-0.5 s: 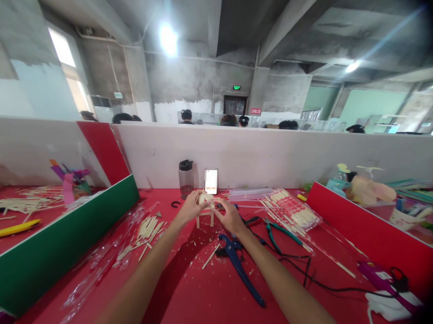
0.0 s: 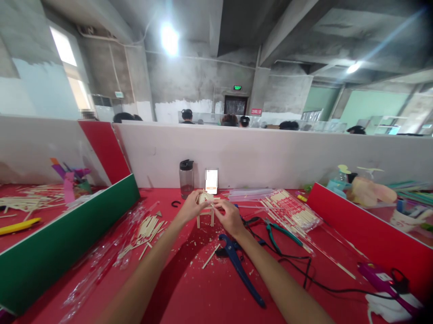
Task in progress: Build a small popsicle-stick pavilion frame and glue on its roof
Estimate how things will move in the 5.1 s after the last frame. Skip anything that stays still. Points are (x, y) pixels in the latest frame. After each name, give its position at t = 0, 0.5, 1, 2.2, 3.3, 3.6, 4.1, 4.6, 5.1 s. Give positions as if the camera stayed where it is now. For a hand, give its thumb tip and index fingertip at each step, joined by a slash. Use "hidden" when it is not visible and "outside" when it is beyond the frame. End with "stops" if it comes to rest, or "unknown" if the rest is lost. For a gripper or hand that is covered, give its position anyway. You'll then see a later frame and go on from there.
blue hot glue gun: hidden (228, 206) (228, 206) (233, 187) (226, 202) stops
short wooden stick: (209, 203) (209, 200) (209, 195) (202, 193) hidden hidden hidden hidden hidden
left hand: (209, 201)/(207, 194) (203, 189)/(201, 186) (210, 187)/(209, 193) (202, 201)/(201, 206) (201, 202)/(202, 202) stops
right hand: (215, 209)/(212, 208) (219, 203)/(218, 203) (217, 200)/(215, 199) (234, 198)/(235, 193) (223, 204)/(226, 206) stops

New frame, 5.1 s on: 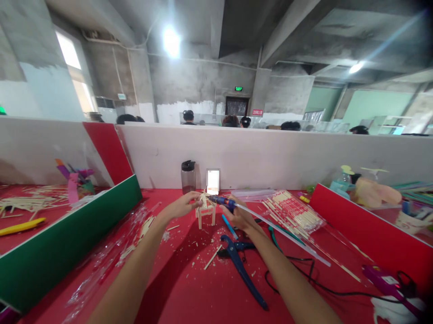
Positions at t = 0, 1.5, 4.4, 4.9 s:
blue hot glue gun: (227, 203) (227, 205) (237, 205) (237, 206)
right hand: (224, 205)/(228, 208) (223, 207)/(227, 208) (233, 208)/(237, 208) (233, 209)/(237, 208)

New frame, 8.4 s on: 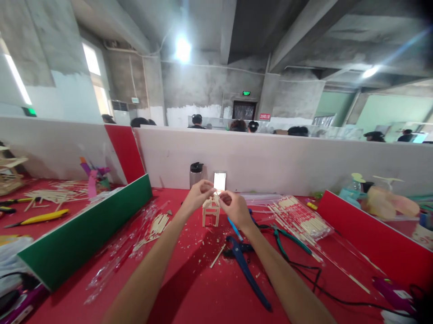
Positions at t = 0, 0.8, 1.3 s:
small wooden stick pavilion: (211, 210) (217, 202) (220, 203)
short wooden stick: (215, 192) (233, 194) (232, 197)
left hand: (215, 190)/(212, 186) (221, 208)/(214, 193) (223, 208)/(215, 194)
right hand: (220, 200)/(219, 198) (235, 200)/(235, 199) (235, 201)/(234, 201)

